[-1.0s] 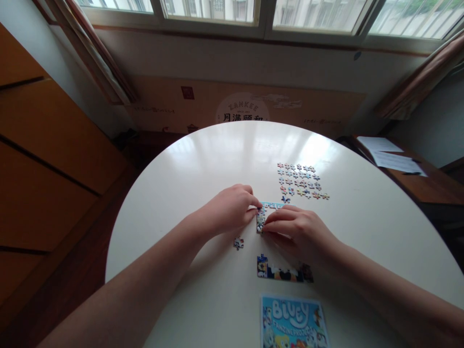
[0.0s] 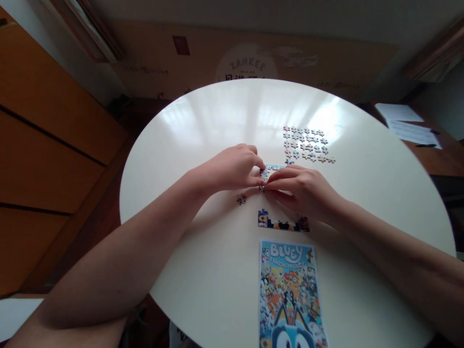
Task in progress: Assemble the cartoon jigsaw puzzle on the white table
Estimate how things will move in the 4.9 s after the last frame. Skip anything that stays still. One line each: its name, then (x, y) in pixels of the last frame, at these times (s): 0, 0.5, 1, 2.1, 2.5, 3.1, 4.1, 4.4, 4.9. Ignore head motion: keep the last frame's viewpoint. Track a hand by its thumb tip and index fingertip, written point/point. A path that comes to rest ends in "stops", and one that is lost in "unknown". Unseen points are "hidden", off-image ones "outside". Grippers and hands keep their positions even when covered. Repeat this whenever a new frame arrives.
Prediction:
small jigsaw piece with red patch: hidden hidden hidden (235, 173) (236, 172) (241, 175) (270, 189) (273, 188) (264, 194)
left hand: (263, 183)/(261, 180) (263, 182)/(262, 180) (260, 181)/(264, 176) (230, 144)/(228, 146) (228, 174)/(229, 174) (235, 178)/(235, 177) (267, 194)/(262, 186) (257, 180)/(256, 178) (253, 179)/(252, 180)
right hand: (271, 191)/(264, 194) (271, 191)/(264, 194) (270, 189)/(264, 194) (274, 186)/(266, 190) (293, 172)/(285, 175) (290, 176)/(283, 181) (278, 191)/(273, 193) (281, 188)/(276, 192) (270, 195)/(270, 197)

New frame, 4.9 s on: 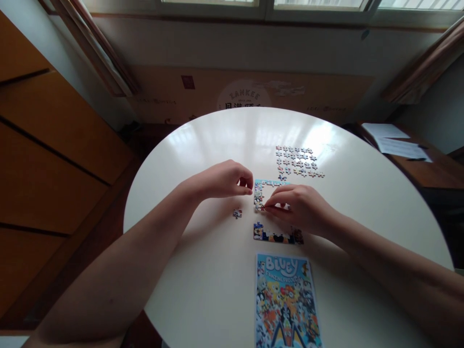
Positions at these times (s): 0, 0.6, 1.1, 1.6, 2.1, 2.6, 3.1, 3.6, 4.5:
left hand: (249, 194)/(249, 195) (253, 198)/(253, 199) (259, 202)/(264, 203) (256, 203)/(263, 204) (255, 201)/(262, 203) (256, 203)/(262, 205) (256, 203)/(262, 205) (255, 199)/(262, 203) (255, 203)/(260, 203)
right hand: (266, 209)/(266, 211) (267, 209)/(264, 212) (268, 208)/(265, 211) (269, 209)/(265, 211) (268, 209)/(263, 211) (267, 209)/(262, 210) (268, 209)/(260, 211) (295, 237)/(298, 238) (310, 234)/(315, 235)

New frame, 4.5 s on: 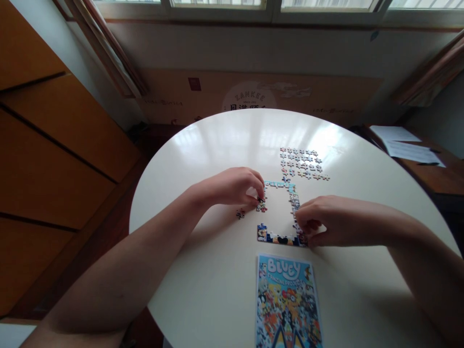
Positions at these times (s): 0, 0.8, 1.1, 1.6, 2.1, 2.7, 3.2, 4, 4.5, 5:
small blue and white jigsaw piece: (241, 214) (241, 214) (241, 214) (240, 215) (241, 216) (245, 215) (246, 215) (247, 211) (260, 198) (274, 189)
left hand: (258, 204)/(263, 204) (251, 203)/(248, 201) (251, 203)/(246, 204) (233, 216)/(233, 213) (234, 216)/(235, 215) (239, 218)/(241, 214) (240, 216)/(239, 211) (237, 212)/(242, 210) (256, 204)/(256, 200) (276, 194)/(271, 189)
right hand: (313, 237)/(318, 238) (314, 237)/(319, 235) (312, 237)/(318, 235) (298, 228)/(310, 229) (297, 225)/(302, 227) (292, 208)/(291, 212) (301, 183)/(300, 186) (304, 173)/(302, 178) (307, 168)/(304, 171) (286, 192)/(283, 191)

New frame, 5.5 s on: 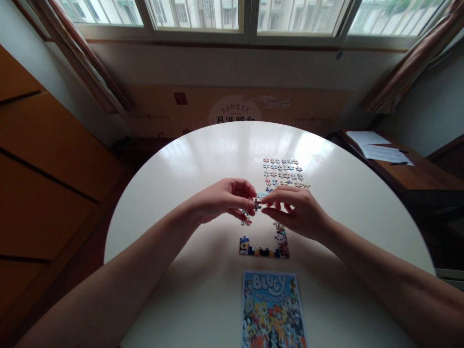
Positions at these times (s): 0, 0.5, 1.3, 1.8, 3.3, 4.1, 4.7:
small blue and white jigsaw piece: (257, 203) (261, 205) (262, 212) (262, 213) (255, 208) (244, 196) (228, 189)
left hand: (259, 207)/(255, 199) (261, 212)/(257, 203) (261, 218)/(255, 207) (264, 220)/(256, 210) (255, 211)/(248, 205) (243, 201)/(241, 195) (227, 190)/(228, 191)
right hand: (264, 212)/(261, 207) (266, 214)/(265, 206) (266, 219)/(267, 213) (267, 218)/(268, 215) (279, 197)/(275, 199) (288, 183)/(281, 184) (291, 173)/(287, 172)

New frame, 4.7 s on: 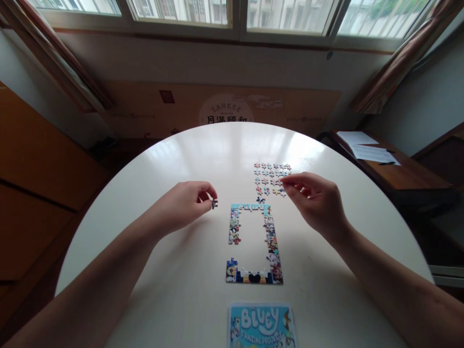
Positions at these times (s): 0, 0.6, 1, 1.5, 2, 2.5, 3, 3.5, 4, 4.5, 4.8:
left hand: (214, 204)/(215, 205) (213, 207)/(212, 210) (213, 207)/(213, 211) (209, 205)/(209, 210) (207, 206)/(208, 211) (206, 205)/(207, 211) (223, 203)/(219, 206) (225, 202)/(221, 206) (222, 202)/(218, 206) (216, 200)/(214, 204) (213, 200)/(212, 204)
right hand: (285, 186)/(280, 185) (281, 188)/(277, 187) (281, 190)/(277, 188) (280, 191)/(277, 190) (281, 192)/(277, 189) (280, 192)/(276, 189) (288, 188)/(281, 187) (291, 189)/(286, 189) (297, 187)/(293, 190) (299, 186)/(295, 187) (304, 185)/(297, 184)

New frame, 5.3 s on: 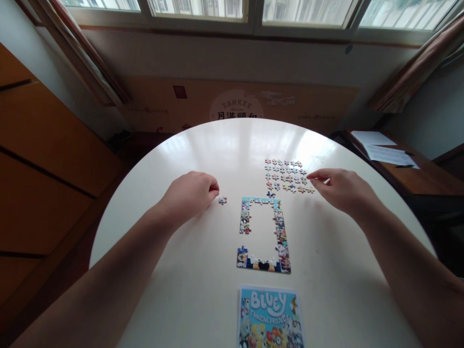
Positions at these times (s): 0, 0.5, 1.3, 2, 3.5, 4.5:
left hand: (217, 193)/(215, 199) (215, 212)/(203, 218) (226, 186)/(237, 186) (232, 193)/(245, 200) (202, 167)/(206, 169) (201, 166)/(205, 166)
right hand: (313, 181)/(309, 181) (312, 181)/(308, 182) (286, 197)/(279, 200) (282, 199)/(274, 204) (313, 160)/(313, 161) (309, 180)/(306, 182)

